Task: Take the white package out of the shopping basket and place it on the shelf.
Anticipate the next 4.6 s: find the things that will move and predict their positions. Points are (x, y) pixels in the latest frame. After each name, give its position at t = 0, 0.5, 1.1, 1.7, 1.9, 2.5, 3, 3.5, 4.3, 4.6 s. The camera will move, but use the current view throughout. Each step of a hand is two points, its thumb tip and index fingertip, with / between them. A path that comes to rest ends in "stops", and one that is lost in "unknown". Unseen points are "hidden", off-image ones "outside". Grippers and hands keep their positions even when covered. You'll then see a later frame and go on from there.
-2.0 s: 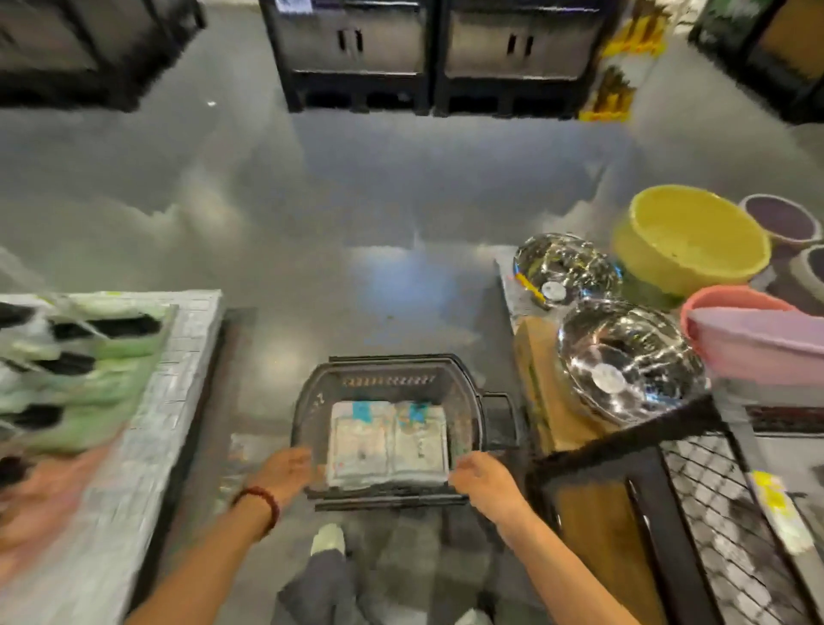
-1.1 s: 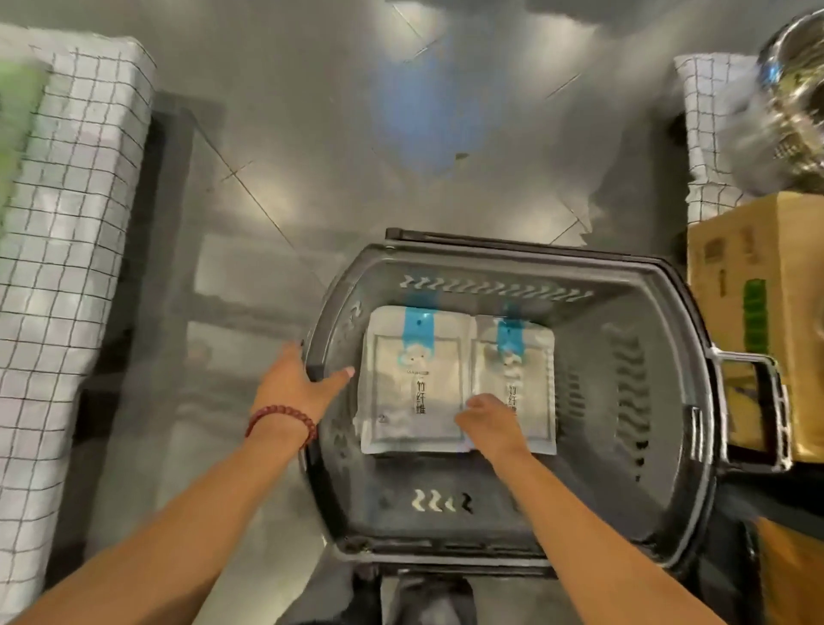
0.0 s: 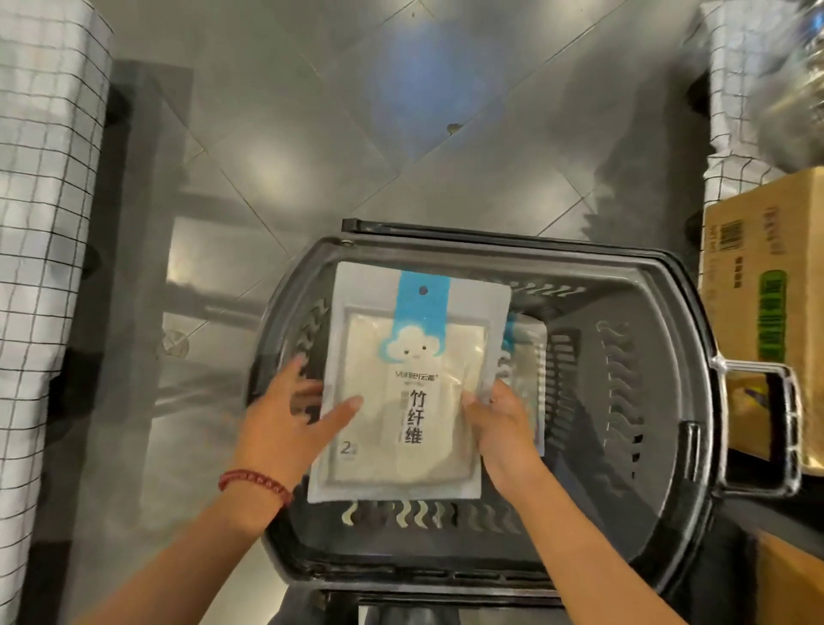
white package with blue stripe: (408, 384) (330, 377) (331, 381) hidden hidden hidden hidden hidden hidden hidden
white package with blue stripe: hidden (402, 372) (427, 374) (364, 388) (343, 386) (365, 375) (356, 380) (340, 358) hidden hidden
white package with blue stripe: (525, 380) (525, 380) (525, 380) (525, 380) (525, 380) (525, 380) (483, 394) (417, 393) (396, 376) (396, 390)
white package with blue stripe: hidden hidden hidden hidden hidden hidden (505, 322) (505, 322) (491, 386) (488, 396)
left hand: (362, 400)/(327, 358) (320, 383)/(324, 366) (323, 387)/(324, 370) (353, 389)/(351, 383) (336, 393)/(331, 380) (354, 379)/(353, 364) (345, 383)/(338, 367) (383, 396)/(373, 387) (377, 398)/(371, 372) (378, 411)/(366, 382)
right hand: (456, 396)/(449, 370) (434, 391)/(445, 379) (466, 374)/(469, 367) (417, 378)/(413, 368) (427, 385)/(434, 370) (480, 395)/(546, 392) (515, 400)/(519, 390) (449, 403)/(454, 387) (512, 401)/(541, 394) (519, 422)/(526, 416)

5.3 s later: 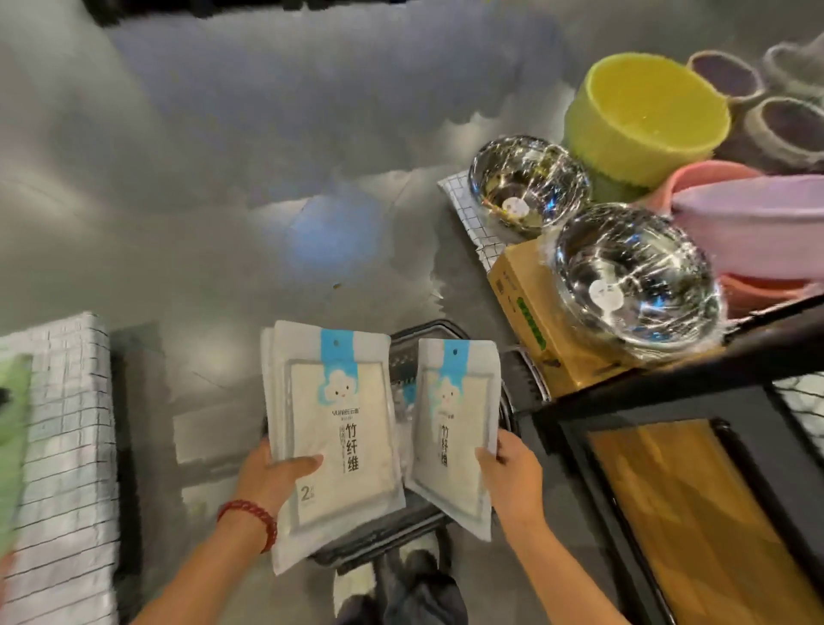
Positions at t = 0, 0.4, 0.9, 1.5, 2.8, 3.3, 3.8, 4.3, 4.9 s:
white package with blue stripe: (337, 436) (516, 457) outside outside outside hidden hidden hidden hidden
white package with blue stripe: (452, 432) outside hidden outside outside outside outside outside outside
left hand: (324, 462)/(307, 434) (456, 500)/(464, 461) outside outside outside outside outside stops
right hand: (483, 452)/(478, 458) outside unknown

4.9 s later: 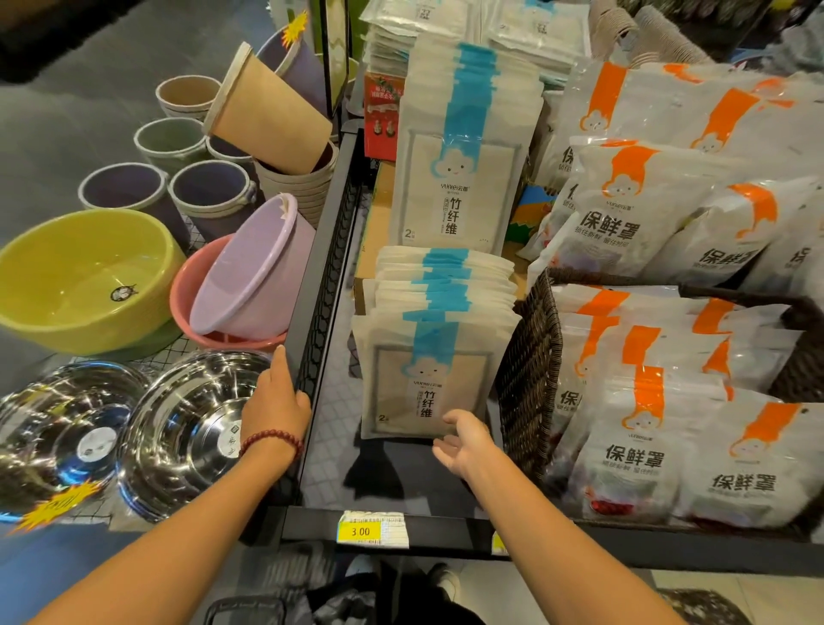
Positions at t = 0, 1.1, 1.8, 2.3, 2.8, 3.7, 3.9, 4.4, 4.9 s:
left hand: (295, 390)/(277, 343) outside outside outside outside outside outside outside outside
right hand: (439, 419)/(448, 420) outside outside outside outside outside outside outside outside

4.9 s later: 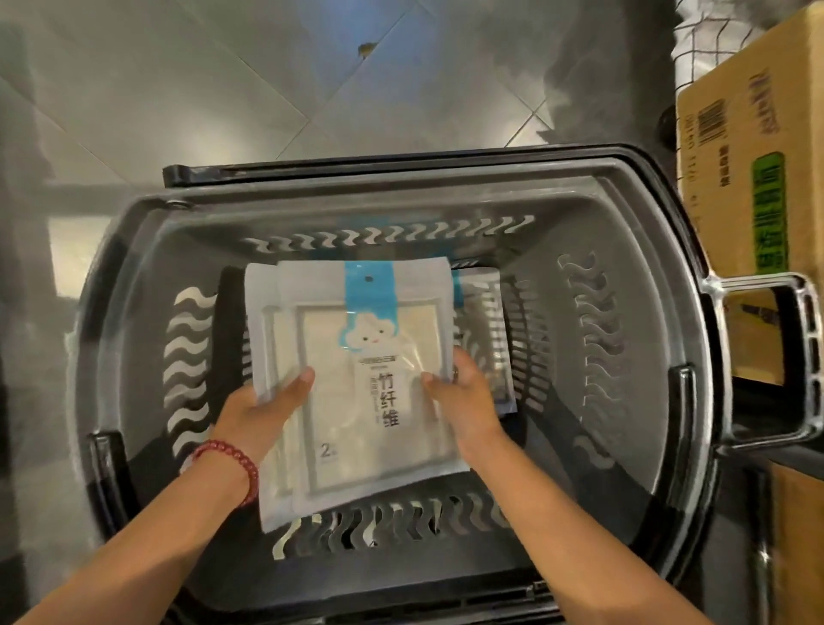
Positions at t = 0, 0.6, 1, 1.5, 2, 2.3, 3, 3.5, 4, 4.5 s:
white package with blue stripe: (369, 384) (317, 376) (320, 375) hidden hidden hidden hidden hidden hidden hidden
white package with blue stripe: (483, 335) (483, 335) (464, 326) (358, 350) (329, 369) (325, 372) hidden hidden hidden hidden
white package with blue stripe: hidden hidden hidden (462, 337) (462, 337) (445, 346) hidden hidden hidden hidden
left hand: (311, 375)/(305, 376) (307, 377)/(294, 365) (308, 375)/(297, 361) (326, 374)/(318, 369) (310, 389)/(296, 377) (307, 389)/(295, 378) (247, 456)/(214, 437) unknown
right hand: (421, 376)/(420, 346) (470, 371)/(514, 351) (497, 358)/(505, 350) (409, 370)/(402, 350) (478, 368)/(511, 354) (472, 364)/(509, 352) (529, 451)/(531, 436) unknown

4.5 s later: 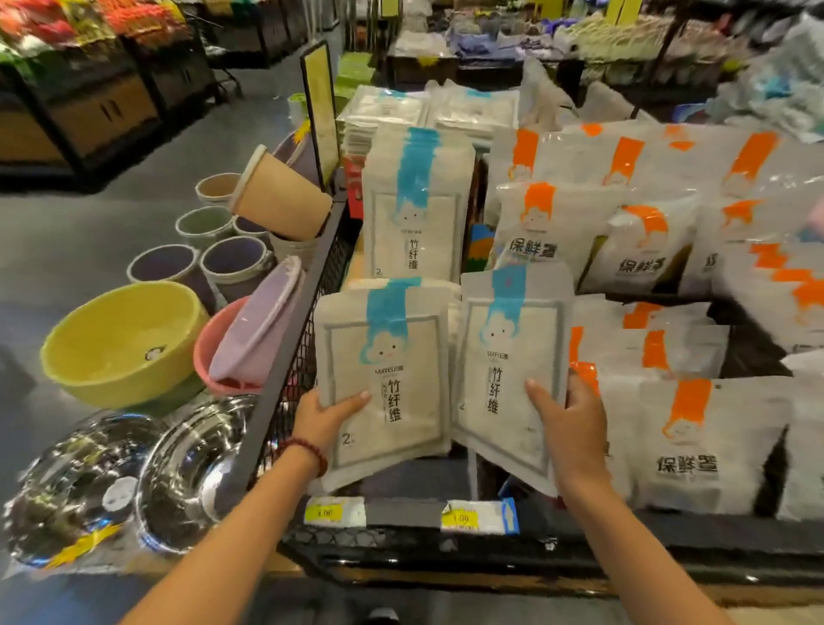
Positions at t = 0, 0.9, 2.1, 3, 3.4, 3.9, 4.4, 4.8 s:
white package with blue stripe: (384, 383) (402, 418) hidden hidden hidden hidden hidden hidden
white package with blue stripe: (510, 374) (441, 305) (361, 396) hidden hidden hidden hidden hidden
left hand: (368, 401)/(362, 383) (384, 422)/(350, 403) (288, 409)/(274, 395) outside outside outside outside outside
right hand: (529, 376)/(532, 374) (539, 377)/(543, 367) (439, 448)/(447, 448) outside outside outside outside outside

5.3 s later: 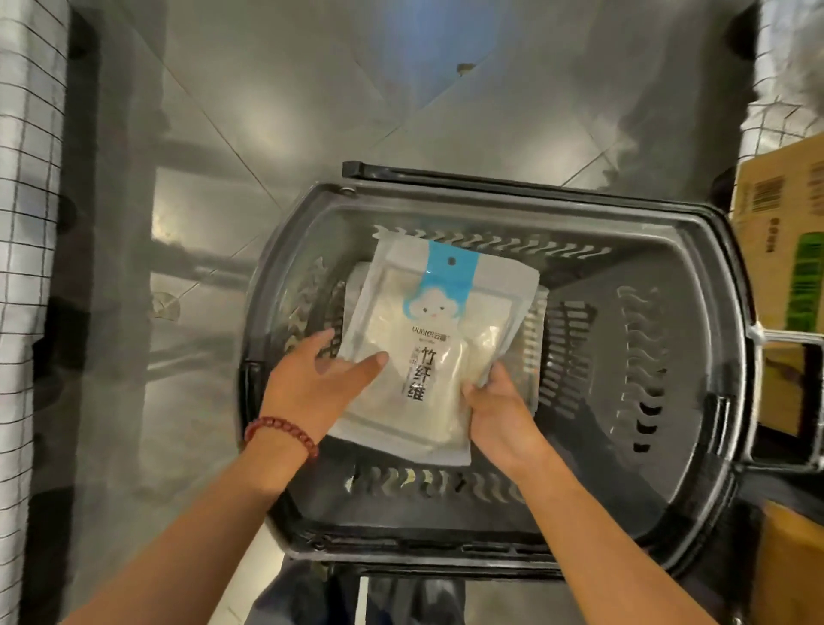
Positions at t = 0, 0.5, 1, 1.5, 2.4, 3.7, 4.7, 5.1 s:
white package with blue stripe: (431, 348) (396, 384) (342, 366) (343, 359) hidden hidden hidden hidden
white package with blue stripe: hidden hidden (406, 337) (454, 337) (346, 352) hidden hidden hidden
white package with blue stripe: hidden hidden hidden (429, 325) (429, 325) (424, 343) (460, 390) hidden
white package with blue stripe: (528, 345) (528, 345) (528, 345) (528, 345) (528, 345) (528, 345) (521, 402) outside
left hand: (384, 352)/(337, 328) (392, 383)/(379, 369) (333, 366)/(334, 360) (336, 361)/(335, 352) (340, 359)/(331, 345) (387, 352)/(377, 339) (405, 369)/(391, 353) unknown
right hand: (453, 381)/(454, 344) (442, 402)/(430, 368) (429, 374)/(441, 366) (497, 366)/(495, 349) (422, 370)/(436, 354) (502, 362)/(519, 356) (535, 423)/(531, 415) outside

